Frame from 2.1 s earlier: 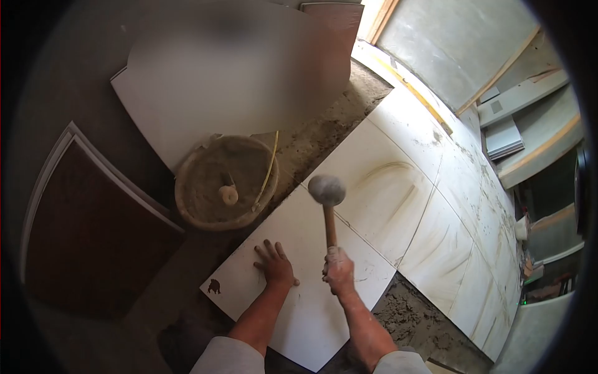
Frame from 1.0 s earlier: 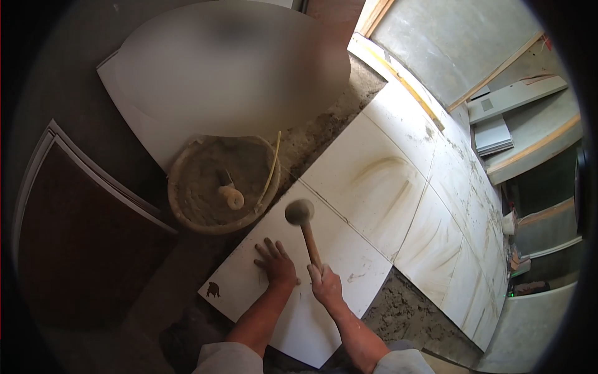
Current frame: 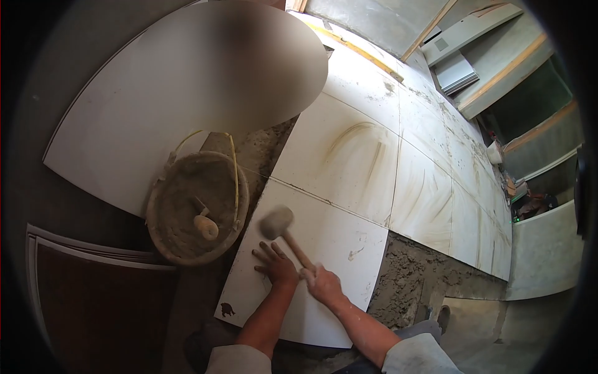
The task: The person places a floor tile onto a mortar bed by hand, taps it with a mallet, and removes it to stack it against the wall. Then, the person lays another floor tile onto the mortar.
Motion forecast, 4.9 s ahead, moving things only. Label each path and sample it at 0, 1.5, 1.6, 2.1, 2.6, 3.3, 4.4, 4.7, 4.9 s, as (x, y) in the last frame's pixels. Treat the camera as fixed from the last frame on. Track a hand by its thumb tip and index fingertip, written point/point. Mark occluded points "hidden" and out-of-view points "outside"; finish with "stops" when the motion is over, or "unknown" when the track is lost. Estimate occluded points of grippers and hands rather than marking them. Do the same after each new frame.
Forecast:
rubber mallet with wooden handle: (286, 236) (322, 242) (362, 253) (349, 245) (378, 283) (375, 287) (402, 260) (382, 293) (398, 260)
left hand: (294, 268)/(272, 244) (305, 276)/(278, 241) (305, 276)/(279, 241) (305, 278)/(281, 242) (312, 281)/(286, 245) (310, 278)/(291, 246) unknown
right hand: (301, 273)/(312, 272) (333, 273)/(344, 280) (352, 276)/(357, 289) (353, 280)/(358, 288) (381, 305)/(379, 319) (377, 310)/(382, 317) (404, 291)/(405, 298) (387, 313)/(392, 318) (401, 286)/(402, 293)

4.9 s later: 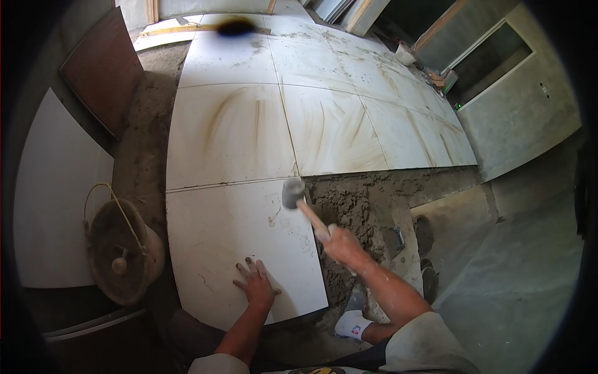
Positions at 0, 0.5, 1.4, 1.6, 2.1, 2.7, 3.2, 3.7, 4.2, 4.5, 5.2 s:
rubber mallet with wooden handle: (304, 207) (306, 243) (305, 263) (304, 257) (302, 256) (302, 257) (299, 256) (300, 256) (315, 266) (385, 263) (378, 288)
left hand: (279, 291)/(257, 262) (280, 292)/(257, 263) (266, 284)/(256, 272) (235, 281)/(229, 279) (201, 321)/(190, 315) (201, 324)/(190, 315) (185, 327)/(175, 322) (236, 332)/(234, 330) (270, 328)/(262, 328) (282, 305)/(276, 304) (295, 328)/(285, 333)
right hand: (319, 232)/(330, 238) (319, 267)/(331, 270) (312, 291)/(324, 293) (316, 280)/(324, 281) (313, 276)/(323, 274) (311, 276)/(321, 274) (313, 279)/(320, 277) (313, 278)/(322, 275) (335, 286)/(343, 283) (403, 282)/(410, 277) (384, 280)/(388, 279)

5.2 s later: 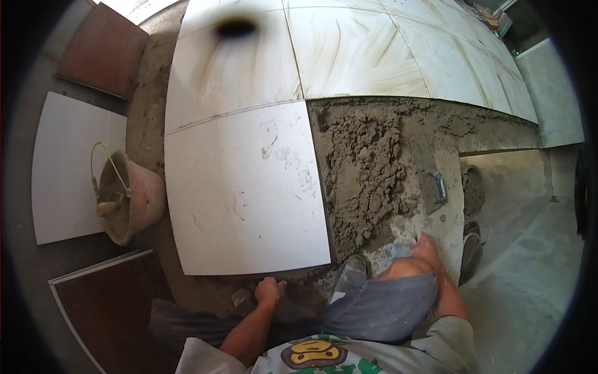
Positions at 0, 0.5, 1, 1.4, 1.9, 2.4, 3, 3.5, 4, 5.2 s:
flat rectangular trowel with blue handle: (435, 190) (435, 190) (435, 190) (434, 200) (433, 213) (433, 244) stops
left hand: (286, 283)/(275, 287) (370, 253)/(359, 254) (273, 248)/(267, 249) (253, 245)/(251, 249) (261, 253)/(247, 253) (216, 257)/(208, 269) (197, 266)/(198, 273) (187, 260)/(193, 257) (181, 255)/(187, 250) (177, 270)/(183, 260)
right hand: (409, 242)/(415, 241) (416, 214)/(421, 213) (367, 192)/(376, 185) (428, 179)/(440, 176) (437, 227)/(443, 225) (387, 188)/(398, 182) (312, 230)/(331, 227) (312, 230)/(338, 231) (315, 227)/(337, 230) (311, 179)/(326, 184)

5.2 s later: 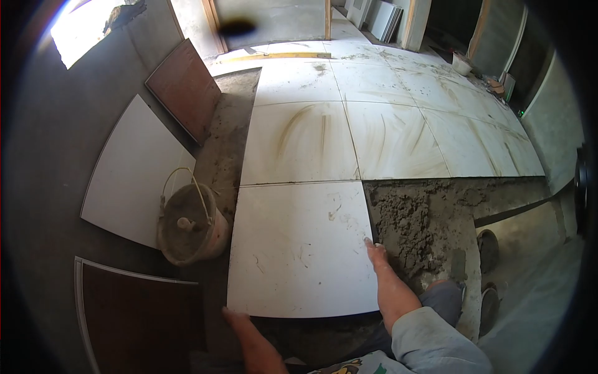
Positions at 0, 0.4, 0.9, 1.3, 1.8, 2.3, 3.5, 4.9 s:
large white square floor tile: (302, 249) (298, 251) (328, 354) outside outside outside outside (329, 357)
left hand: (223, 306)/(230, 299) (202, 305)/(213, 300) outside outside outside outside outside outside
right hand: (366, 239)/(374, 246) (373, 237)/(381, 245) (446, 296)/(456, 295) (475, 305)/(479, 302) (478, 310)/(486, 308) (432, 352)/(432, 358) outside (447, 294)/(460, 302)

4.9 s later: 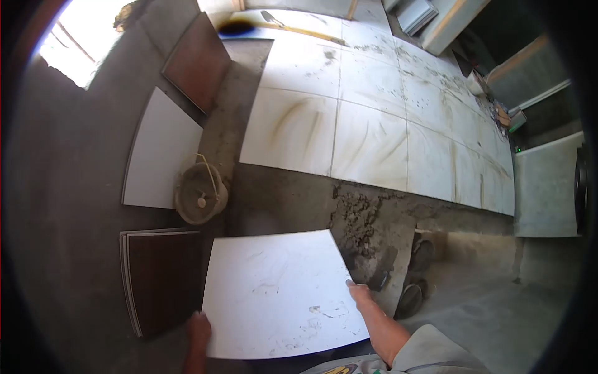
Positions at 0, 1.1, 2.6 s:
large white square floor tile: (278, 295) (275, 222) (277, 217)
left hand: (202, 312)/(202, 319) (223, 228)/(223, 231) (224, 228)/(225, 231)
right hand: (346, 283)/(356, 290) (325, 237)/(325, 244) (323, 232)/(322, 237)

